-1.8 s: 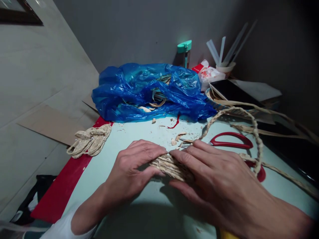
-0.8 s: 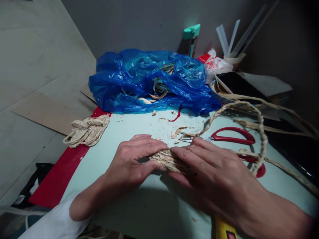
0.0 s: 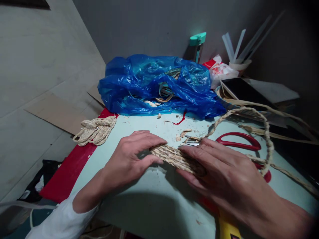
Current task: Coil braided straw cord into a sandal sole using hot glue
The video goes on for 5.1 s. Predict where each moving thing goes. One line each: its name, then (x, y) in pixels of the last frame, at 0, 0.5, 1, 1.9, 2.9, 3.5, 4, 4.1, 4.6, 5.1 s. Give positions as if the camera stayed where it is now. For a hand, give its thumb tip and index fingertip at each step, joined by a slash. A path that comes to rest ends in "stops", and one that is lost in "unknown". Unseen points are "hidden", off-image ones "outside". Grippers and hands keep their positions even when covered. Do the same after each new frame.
coiled straw sole with trailing braided cord: (174, 158) (176, 158) (177, 165) (177, 163) (172, 158) (176, 161) (178, 163) (180, 166) (179, 165) (175, 159)
left hand: (163, 156)/(166, 144) (166, 160)/(170, 143) (171, 165)/(179, 157) (171, 164)/(177, 157) (165, 162)/(165, 137) (171, 170)/(175, 146) (170, 166)/(176, 153) (173, 167)/(179, 155) (171, 167)/(178, 155) (169, 160)/(175, 148)
right hand: (186, 165)/(189, 164) (184, 168)/(189, 166) (179, 171)/(182, 167) (182, 171)/(189, 171) (185, 168)/(187, 158) (183, 170)/(191, 169) (198, 162)/(194, 171) (202, 161)/(201, 175) (203, 166)/(194, 174) (192, 170)/(193, 169)

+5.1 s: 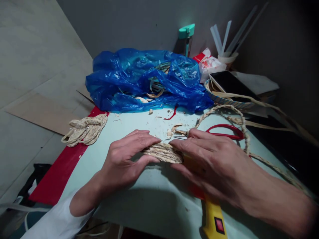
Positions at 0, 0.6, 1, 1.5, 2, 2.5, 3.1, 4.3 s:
coiled straw sole with trailing braided cord: (163, 153) (160, 134) (170, 123) (181, 119) (172, 129) (207, 177) (202, 175) (202, 176)
left hand: (158, 155)/(163, 142) (121, 117)/(120, 112) (178, 132)/(176, 117) (191, 124)/(196, 109) (170, 129)/(186, 130) (200, 169)/(226, 186) (193, 165)/(205, 181) (193, 172)/(204, 158)
right hand: (179, 162)/(180, 161) (183, 147)/(182, 133) (197, 145)/(200, 127) (199, 149)/(207, 126) (212, 145)/(196, 137) (216, 136)/(177, 121) (210, 139)/(185, 128) (213, 145)/(182, 132)

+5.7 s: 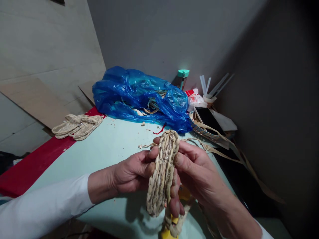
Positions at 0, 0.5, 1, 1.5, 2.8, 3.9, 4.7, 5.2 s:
coiled straw sole with trailing braided cord: (162, 173) (162, 173) (162, 173) (162, 169) (166, 166) (161, 152) (151, 135) (147, 128)
left hand: (160, 166)/(172, 178) (157, 155)/(174, 170) (160, 164)/(165, 186) (160, 166)/(171, 172) (166, 168)/(173, 165) (161, 154)/(170, 152) (154, 139)/(160, 137) (148, 129)/(156, 128)
right hand: (171, 151)/(159, 142) (171, 152)/(158, 144) (168, 152)/(156, 142) (170, 148)/(159, 136) (176, 145)/(157, 139) (163, 158)/(156, 152) (187, 137)/(184, 138) (181, 142)/(181, 160)

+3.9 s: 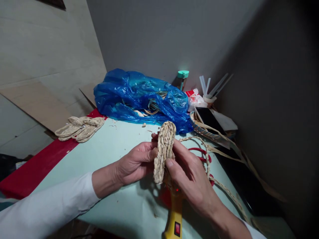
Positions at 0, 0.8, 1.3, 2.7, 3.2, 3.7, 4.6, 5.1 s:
coiled straw sole with trailing braided cord: (164, 152) (154, 135) (150, 129) (146, 126) (139, 113) (145, 120) (157, 151) (155, 155)
left hand: (164, 154)/(172, 152) (156, 139)/(162, 138) (151, 129)/(158, 129) (153, 130)/(154, 123) (142, 114)/(142, 113) (147, 125)/(146, 114) (144, 120)/(143, 122) (153, 137)/(153, 147)
right hand: (166, 158)/(158, 152) (189, 138)/(186, 138) (183, 142)/(183, 159) (166, 140)/(166, 154) (148, 181)/(150, 199) (172, 144)/(171, 153) (173, 140)/(177, 149) (171, 142)/(174, 150)

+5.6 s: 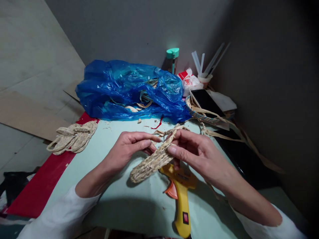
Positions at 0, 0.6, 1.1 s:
coiled straw sole with trailing braided cord: (153, 164) (156, 157) (162, 167)
left hand: (154, 141)/(161, 140) (159, 143)/(168, 159) (167, 159)/(172, 173)
right hand: (165, 146)/(174, 154) (174, 135)/(175, 149) (177, 132)/(170, 138)

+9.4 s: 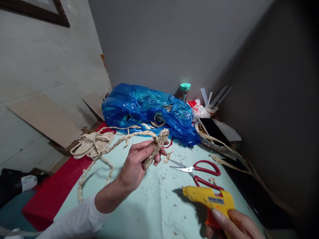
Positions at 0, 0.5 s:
coiled straw sole with trailing braided cord: (156, 147) (165, 151)
left hand: (158, 143)/(164, 152) (165, 155)/(169, 162)

